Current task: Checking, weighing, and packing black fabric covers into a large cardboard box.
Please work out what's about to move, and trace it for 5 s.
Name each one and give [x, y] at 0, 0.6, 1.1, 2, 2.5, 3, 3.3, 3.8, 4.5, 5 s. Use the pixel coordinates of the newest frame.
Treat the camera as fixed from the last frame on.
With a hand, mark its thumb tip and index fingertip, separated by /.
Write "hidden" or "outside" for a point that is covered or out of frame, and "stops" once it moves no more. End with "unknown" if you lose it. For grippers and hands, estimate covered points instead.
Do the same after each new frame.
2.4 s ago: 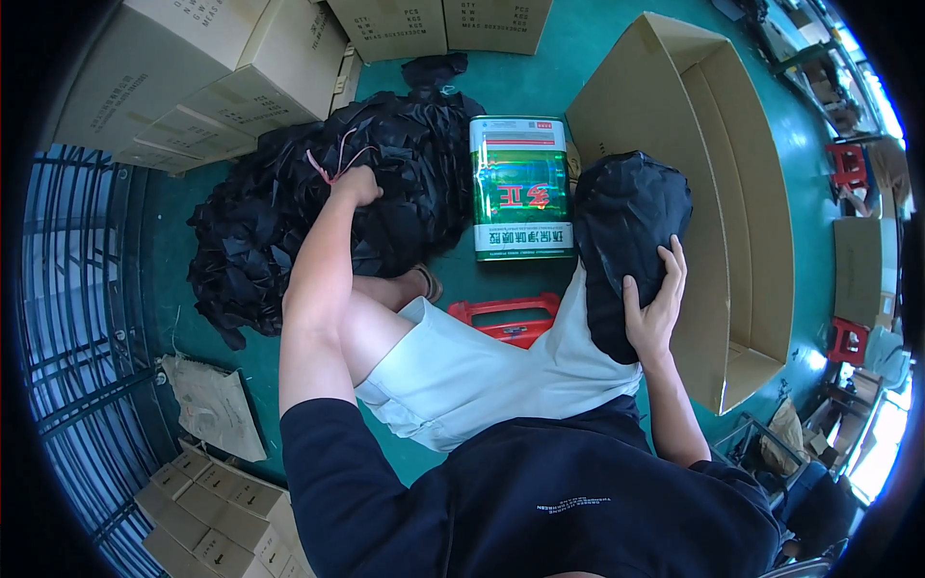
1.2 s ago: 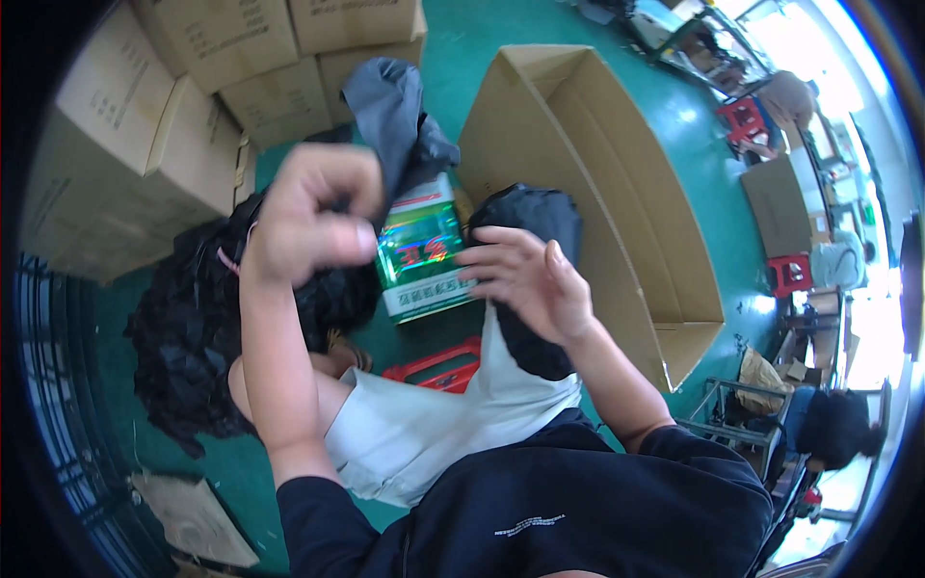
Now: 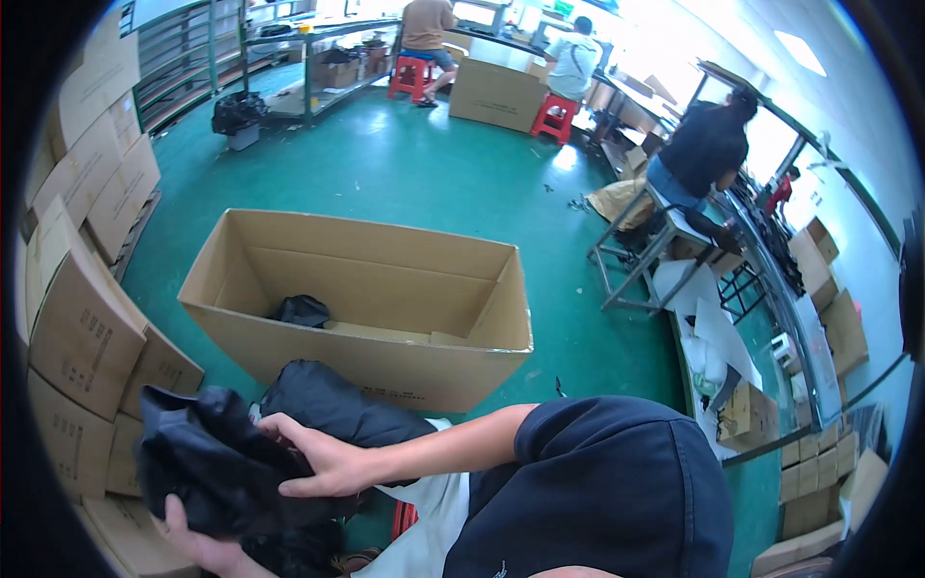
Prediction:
black fabric cover: [220, 462] [185, 449] [207, 441] [291, 470] [290, 450] [383, 488] [322, 434] [319, 420] [348, 424] [363, 426]
left hand: [162, 500]/[161, 461] [196, 499]/[174, 458] [156, 439]/[155, 433] [160, 527]/[165, 527] [260, 462]/[268, 449] [294, 535]/[288, 539] [258, 464]/[266, 432] [239, 432]/[246, 422] [284, 444]/[290, 454] [322, 458]/[330, 466]
right hand: [287, 491]/[256, 432] [220, 472]/[206, 450] [220, 460]/[222, 452] [264, 458]/[264, 459] [263, 384]/[302, 406] [444, 392]/[440, 399] [344, 360]/[339, 364] [313, 354]/[316, 362] [360, 373]/[356, 377] [370, 384]/[368, 387]

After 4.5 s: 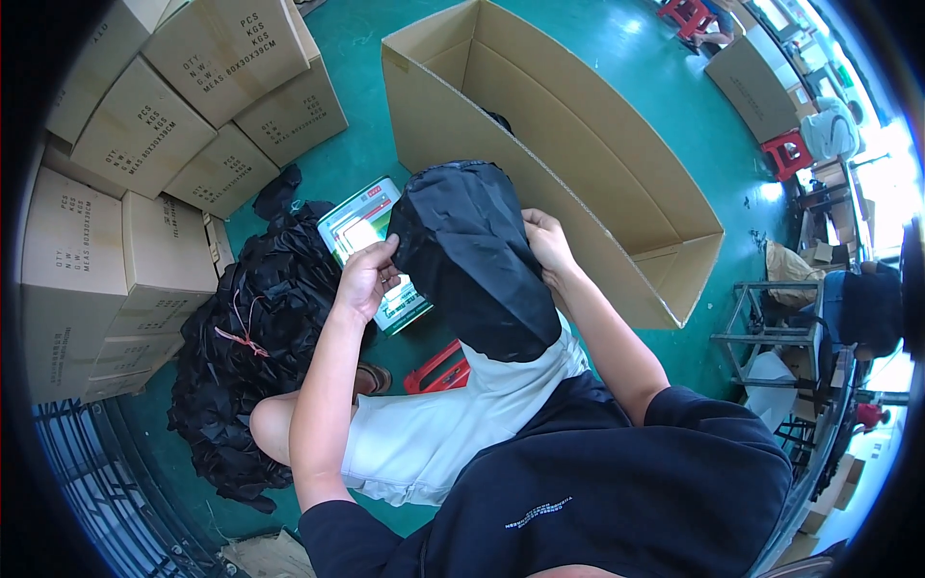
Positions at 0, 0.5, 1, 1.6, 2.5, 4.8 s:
black fabric cover: [471, 257] [471, 267] [441, 265] [429, 264] [458, 275] [466, 353]
left hand: [393, 236]/[391, 248] [417, 271]/[419, 284] [416, 267]/[428, 275] [410, 265]/[420, 265] [462, 325]/[468, 330] [272, 292]/[268, 289]
right hand: [515, 218]/[507, 219] [513, 234]/[508, 234] [469, 242]/[477, 190] [481, 331]/[483, 259] [533, 371]/[517, 344] unknown

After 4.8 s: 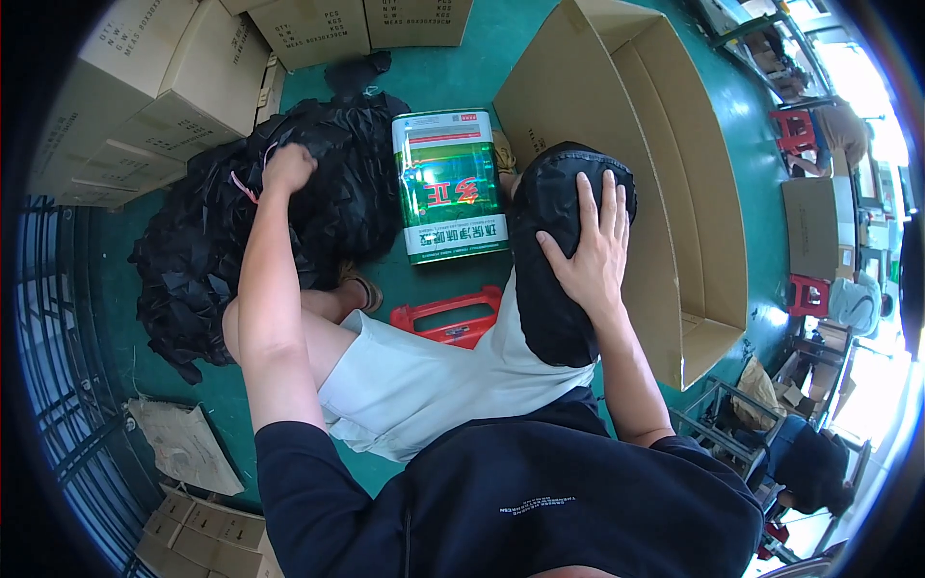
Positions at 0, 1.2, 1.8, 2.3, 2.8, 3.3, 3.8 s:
black fabric cover: hidden [524, 228] [595, 224] [551, 234] [573, 224] [580, 218] [593, 258]
left hand: [312, 163]/[308, 158] [568, 357]/[570, 354] [580, 273]/[529, 252] [502, 201]/[493, 161] [496, 186]/[492, 175] [426, 109]/[483, 103] [525, 223]/[552, 172]

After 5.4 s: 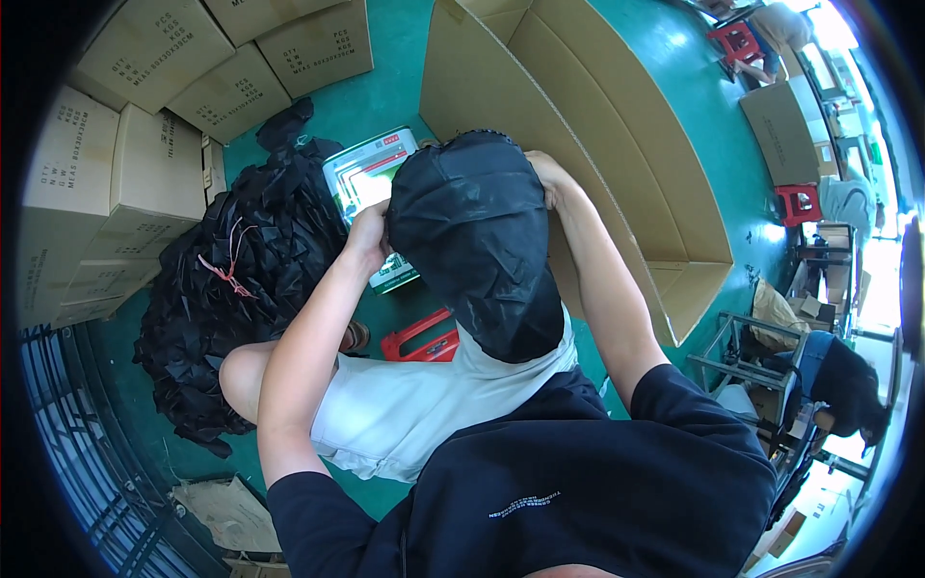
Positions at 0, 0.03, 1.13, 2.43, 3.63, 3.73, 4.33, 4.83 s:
black fabric cover: [471, 234] [473, 234] [485, 228] [498, 249] [507, 244] stops
left hand: [396, 196]/[408, 194] [399, 198]/[410, 196] [407, 206]/[427, 205] [481, 314]/[469, 323] [288, 214]/[278, 218] [246, 224]/[241, 229] [251, 236]/[246, 236] [288, 212]/[284, 201]
right hand: [502, 159]/[496, 167] [502, 159]/[495, 167] [565, 175]/[540, 173] [569, 247]/[599, 218] [503, 201]/[516, 143] [502, 202]/[514, 144] unknown

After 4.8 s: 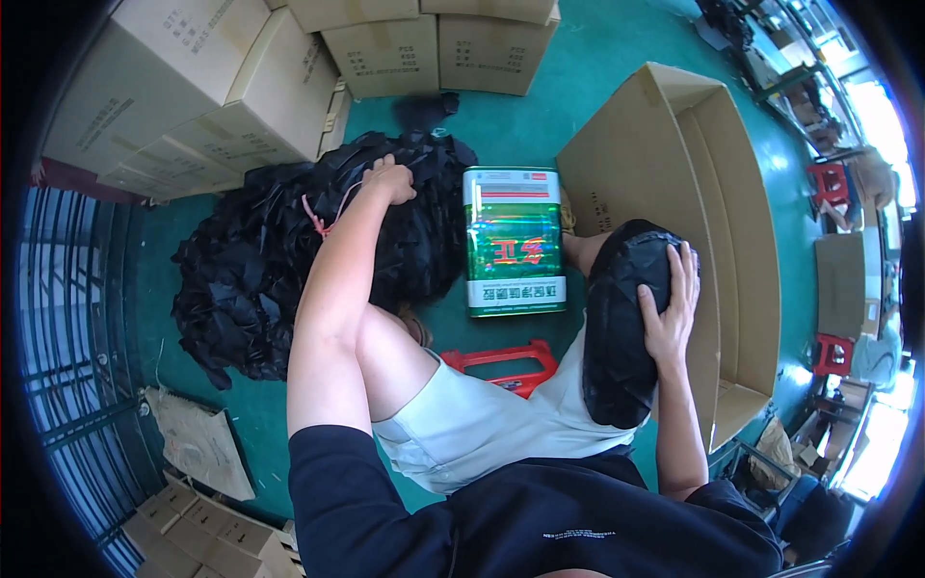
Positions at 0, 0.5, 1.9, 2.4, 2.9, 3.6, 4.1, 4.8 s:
black fabric cover: hidden hidden [687, 336] [667, 332] [681, 324] [667, 369] [659, 348] [606, 303]
left hand: [412, 196]/[409, 182] [413, 176]/[412, 176] [622, 242]/[628, 233] [608, 242]/[596, 265] [606, 335]/[612, 274] [615, 275]/[617, 265] [551, 253]/[566, 240] [544, 196]/[541, 200]
right hand: [645, 287]/[674, 248] [637, 287]/[666, 249] [697, 287]/[678, 261] [631, 313]/[655, 268] [653, 282]/[645, 277] [683, 294]/[675, 290] [677, 287]/[673, 274] [653, 234]/[637, 249]

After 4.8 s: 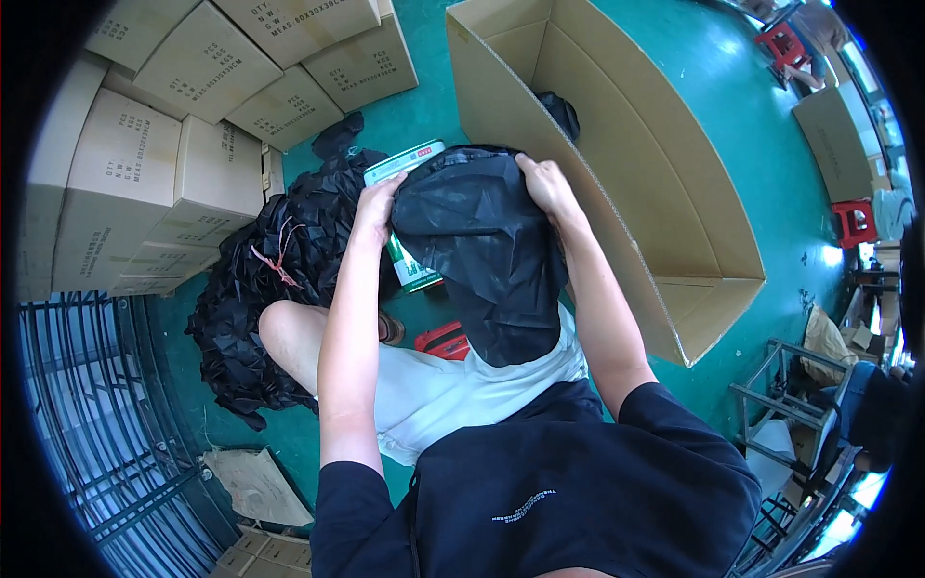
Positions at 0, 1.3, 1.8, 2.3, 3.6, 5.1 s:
black fabric cover: [477, 238] [475, 246] [472, 251] [479, 251] [428, 230] [428, 230]
black fabric cover: hidden hidden hidden hidden [334, 178] [346, 272]
left hand: [401, 170]/[408, 174] [406, 238]/[419, 228] [419, 285]/[430, 285] [460, 307]/[455, 310] [277, 196]/[302, 172] [265, 264]/[274, 248]
right hand: [522, 154]/[523, 176] [538, 219]/[526, 221] [552, 266]/[544, 273] [552, 273]/[553, 267] [467, 270]/[475, 219] [394, 334]/[381, 301]

